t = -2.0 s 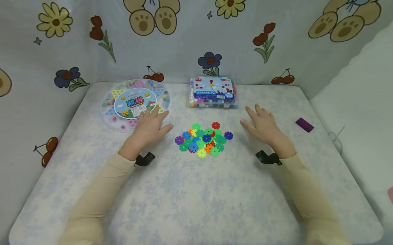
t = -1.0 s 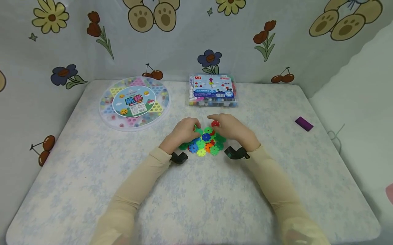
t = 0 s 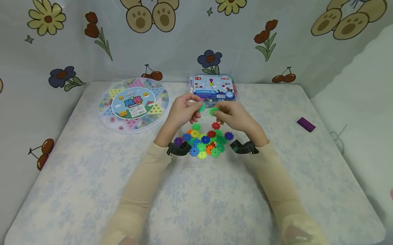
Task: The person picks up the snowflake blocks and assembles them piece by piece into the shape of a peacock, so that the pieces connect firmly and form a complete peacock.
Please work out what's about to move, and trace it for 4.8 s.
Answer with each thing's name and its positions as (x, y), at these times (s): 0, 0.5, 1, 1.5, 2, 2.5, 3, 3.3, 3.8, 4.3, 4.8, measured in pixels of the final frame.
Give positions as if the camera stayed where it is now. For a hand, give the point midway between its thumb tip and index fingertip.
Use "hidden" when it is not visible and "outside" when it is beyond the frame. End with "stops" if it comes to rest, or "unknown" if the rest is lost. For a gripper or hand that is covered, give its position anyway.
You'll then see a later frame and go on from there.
dark green snowflake block: (202, 108) (202, 112) (202, 113) (197, 107) (195, 100) (198, 102) (205, 106) (207, 108) (201, 103) (201, 106) (207, 115)
light green snowflake block: (213, 111) (208, 111) (207, 113) (203, 105) (197, 92) (199, 94) (207, 97) (209, 101) (202, 96) (192, 100) (204, 109)
dark blue snowflake block: (206, 140) (206, 140) (206, 140) (206, 140) (206, 140) (202, 131) (214, 106) (214, 105) (207, 101) (197, 99) (208, 105)
red snowflake block: (212, 134) (212, 134) (212, 134) (212, 134) (212, 134) (212, 134) (212, 134) (212, 134) (212, 134) (211, 127) (215, 111)
left hand: (205, 103) (207, 106) (207, 107) (202, 99) (196, 96) (197, 97) (205, 102) (207, 105) (202, 100) (202, 98) (211, 106)
right hand: (216, 116) (213, 114) (211, 117) (210, 113) (211, 139) (201, 132) (220, 107) (220, 109) (215, 110) (213, 128) (218, 115)

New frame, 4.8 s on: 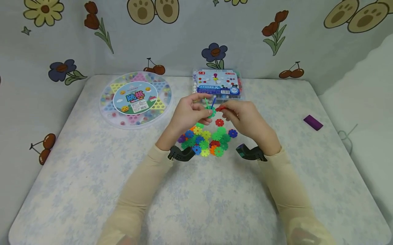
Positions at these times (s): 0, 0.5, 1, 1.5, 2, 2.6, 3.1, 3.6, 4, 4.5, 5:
dark green snowflake block: (211, 113) (211, 116) (203, 99) (205, 104) (212, 107) (214, 112) (213, 111) (213, 107) (221, 103) (221, 102) (218, 106)
light green snowflake block: (208, 106) (207, 107) (196, 95) (193, 101) (204, 104) (205, 107) (205, 103) (207, 103) (214, 98) (213, 98) (210, 102)
dark blue snowflake block: (213, 102) (214, 108) (200, 92) (197, 95) (204, 100) (208, 102) (209, 99) (212, 99) (218, 94) (219, 94) (216, 98)
red snowflake block: (220, 108) (213, 100) (205, 92) (203, 93) (210, 98) (214, 101) (215, 101) (218, 97) (226, 92) (226, 92) (224, 97)
light green snowflake block: (217, 136) (217, 136) (217, 136) (213, 135) (223, 103) (221, 107) (217, 107) (222, 102) (230, 98) (230, 98) (227, 102)
yellow snowflake block: (198, 131) (198, 131) (198, 131) (198, 131) (198, 131) (198, 131) (198, 131) (198, 131) (199, 127) (207, 104) (207, 107)
left hand: (215, 103) (217, 105) (203, 95) (205, 97) (212, 102) (215, 106) (213, 99) (210, 102) (202, 129) (210, 99) (211, 99)
right hand: (223, 112) (220, 114) (224, 136) (218, 137) (227, 106) (225, 110) (219, 110) (221, 104) (228, 99) (228, 98) (224, 103)

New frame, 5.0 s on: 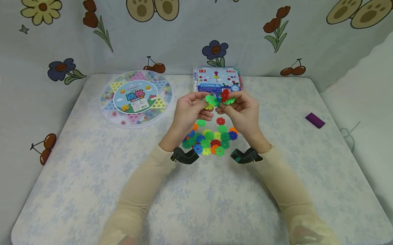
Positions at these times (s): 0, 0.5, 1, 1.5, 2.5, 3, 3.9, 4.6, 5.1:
dark green snowflake block: (220, 104) (218, 105) (218, 102) (198, 94) (198, 94) (198, 94) (205, 96) (206, 97) (194, 98)
light green snowflake block: (211, 100) (209, 100) (212, 94) (191, 86) (193, 90) (192, 87) (198, 89) (200, 91) (188, 87)
dark blue snowflake block: (217, 97) (215, 98) (218, 91) (198, 84) (200, 90) (199, 86) (205, 90) (207, 91) (195, 89)
red snowflake block: (225, 95) (223, 97) (225, 93) (203, 90) (206, 92) (204, 91) (212, 93) (213, 94) (198, 96)
light green snowflake block: (229, 101) (226, 104) (226, 100) (205, 96) (206, 98) (205, 97) (212, 100) (212, 101) (198, 101)
yellow snowflake block: (209, 105) (208, 105) (208, 100) (187, 90) (188, 92) (188, 92) (195, 93) (196, 94) (185, 91)
red snowflake block: (220, 121) (220, 121) (220, 121) (220, 121) (222, 120) (222, 105) (222, 101) (222, 102) (206, 105)
left hand: (212, 98) (210, 97) (216, 98) (199, 88) (198, 88) (199, 89) (207, 92) (208, 94) (193, 94)
right hand: (225, 102) (223, 103) (223, 101) (222, 116) (224, 121) (226, 105) (227, 102) (225, 103) (229, 123)

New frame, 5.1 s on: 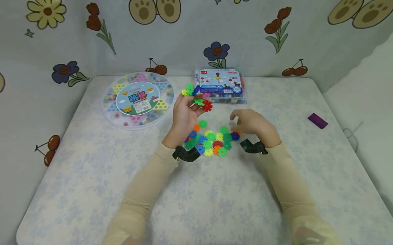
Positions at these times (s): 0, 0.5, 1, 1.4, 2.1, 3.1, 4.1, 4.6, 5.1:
dark green snowflake block: (195, 99) (198, 97) (210, 101) (209, 100) (201, 95) hidden hidden hidden hidden
light green snowflake block: (190, 88) (196, 87) (212, 95) (212, 92) (201, 87) (213, 93) (211, 91) (212, 92) (196, 89)
dark blue snowflake block: (196, 90) (203, 89) (219, 98) (218, 94) (208, 90) (219, 95) (218, 94) (219, 94) (201, 94)
red snowflake block: (200, 97) (205, 96) (219, 106) (218, 103) (209, 97) (220, 103) (217, 102) (219, 102) (202, 101)
light green snowflake block: (200, 102) (202, 102) (214, 111) (213, 109) (204, 103) (214, 108) (211, 108) (214, 108) (199, 106)
yellow snowflake block: (186, 92) (191, 89) (205, 94) (206, 90) (196, 86) (206, 92) (204, 90) (205, 92) (190, 91)
red snowflake block: (207, 105) (208, 107) (218, 113) (216, 115) (208, 109) (219, 113) (215, 113) (219, 114) (203, 113)
dark blue snowflake block: (235, 136) (235, 132) (230, 106) (226, 105) (230, 104) (230, 101) (227, 104) (227, 102) (210, 101)
left hand: (195, 95) (201, 92) (214, 100) (217, 99) (207, 93) (214, 98) (213, 98) (214, 99) (199, 94)
right hand: (231, 124) (240, 133) (228, 107) (225, 107) (230, 103) (230, 102) (229, 106) (232, 100) (237, 129)

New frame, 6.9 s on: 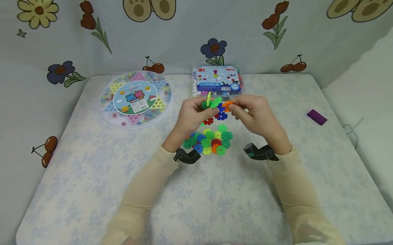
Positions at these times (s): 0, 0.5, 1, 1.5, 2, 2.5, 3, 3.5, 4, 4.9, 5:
dark green snowflake block: (205, 105) (206, 106) (198, 99) (204, 105) (203, 105) (204, 104) (207, 112) (209, 116) (193, 97) (201, 104) (201, 104)
light green snowflake block: (216, 102) (217, 105) (208, 95) (215, 102) (214, 102) (215, 102) (219, 106) (220, 113) (200, 91) (211, 101) (211, 100)
dark blue snowflake block: (221, 108) (221, 111) (214, 100) (220, 107) (220, 107) (220, 108) hidden hidden hidden (216, 105) (216, 106)
yellow snowflake block: (209, 99) (210, 101) (201, 93) (208, 99) (206, 99) (208, 99) (212, 106) (215, 111) (193, 89) (205, 96) (205, 96)
red snowflake block: (208, 120) (205, 122) (203, 116) (207, 120) (206, 119) (206, 120) (207, 125) (205, 130) (198, 114) (203, 120) (203, 121)
dark blue snowflake block: (221, 116) (219, 118) (216, 109) (220, 115) (219, 114) (218, 116) (223, 112) (224, 119) (208, 107) (215, 116) (215, 117)
orange snowflake block: (227, 105) (228, 109) (231, 101) (227, 104) (227, 105) (227, 104) (233, 102) (228, 106) (207, 83) (221, 94) (222, 94)
dark green snowflake block: (227, 135) (227, 135) (227, 135) (227, 135) (227, 135) (227, 135) (227, 135) (227, 135) (227, 135) (227, 106) (227, 106)
left hand: (220, 105) (219, 107) (213, 100) (218, 105) (218, 106) (219, 105) (222, 112) (224, 118) (209, 94) (216, 100) (216, 100)
right hand: (231, 108) (229, 113) (232, 105) (229, 107) (229, 108) (228, 104) (235, 101) (231, 106) (228, 107) (230, 111) (231, 112)

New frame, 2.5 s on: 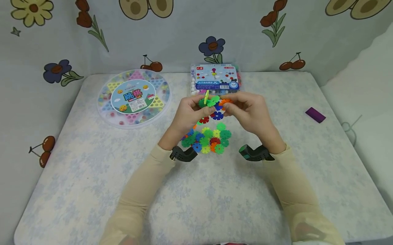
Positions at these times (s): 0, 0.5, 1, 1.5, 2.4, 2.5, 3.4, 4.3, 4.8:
dark green snowflake block: (202, 103) (206, 110) (207, 115) (191, 95) (199, 103) (199, 102) (194, 98) (202, 107) (198, 100)
light green snowflake block: (213, 101) (217, 105) (218, 111) (198, 90) (209, 99) (209, 99) (202, 94) (213, 107) (208, 96)
dark blue snowflake block: (218, 107) hidden hidden hidden (214, 104) (214, 105) (210, 100) hidden hidden
yellow snowflake block: (206, 97) (210, 105) (213, 110) (191, 87) (203, 94) (203, 95) (197, 90) (210, 100) (202, 92)
red snowflake block: (204, 119) (206, 124) (203, 129) (196, 112) (201, 119) (201, 120) (197, 116) (198, 124) (200, 118)
dark blue snowflake block: (217, 115) (222, 111) (222, 117) (206, 106) (213, 115) (213, 115) (209, 111) (211, 123) (212, 115)
orange snowflake block: (225, 103) (230, 101) (226, 105) (204, 81) (218, 93) (218, 93) (212, 86) (224, 106) (217, 89)
dark green snowflake block: (226, 134) (226, 134) (226, 134) (226, 134) (225, 105) (225, 105) (228, 105) (223, 115) (220, 105)
left hand: (217, 103) (221, 111) (222, 117) (207, 92) (214, 99) (214, 99) (213, 95) (218, 108) (213, 99)
right hand: (227, 102) (233, 99) (229, 105) (227, 106) (229, 110) (229, 110) (230, 109) (225, 121) (227, 108)

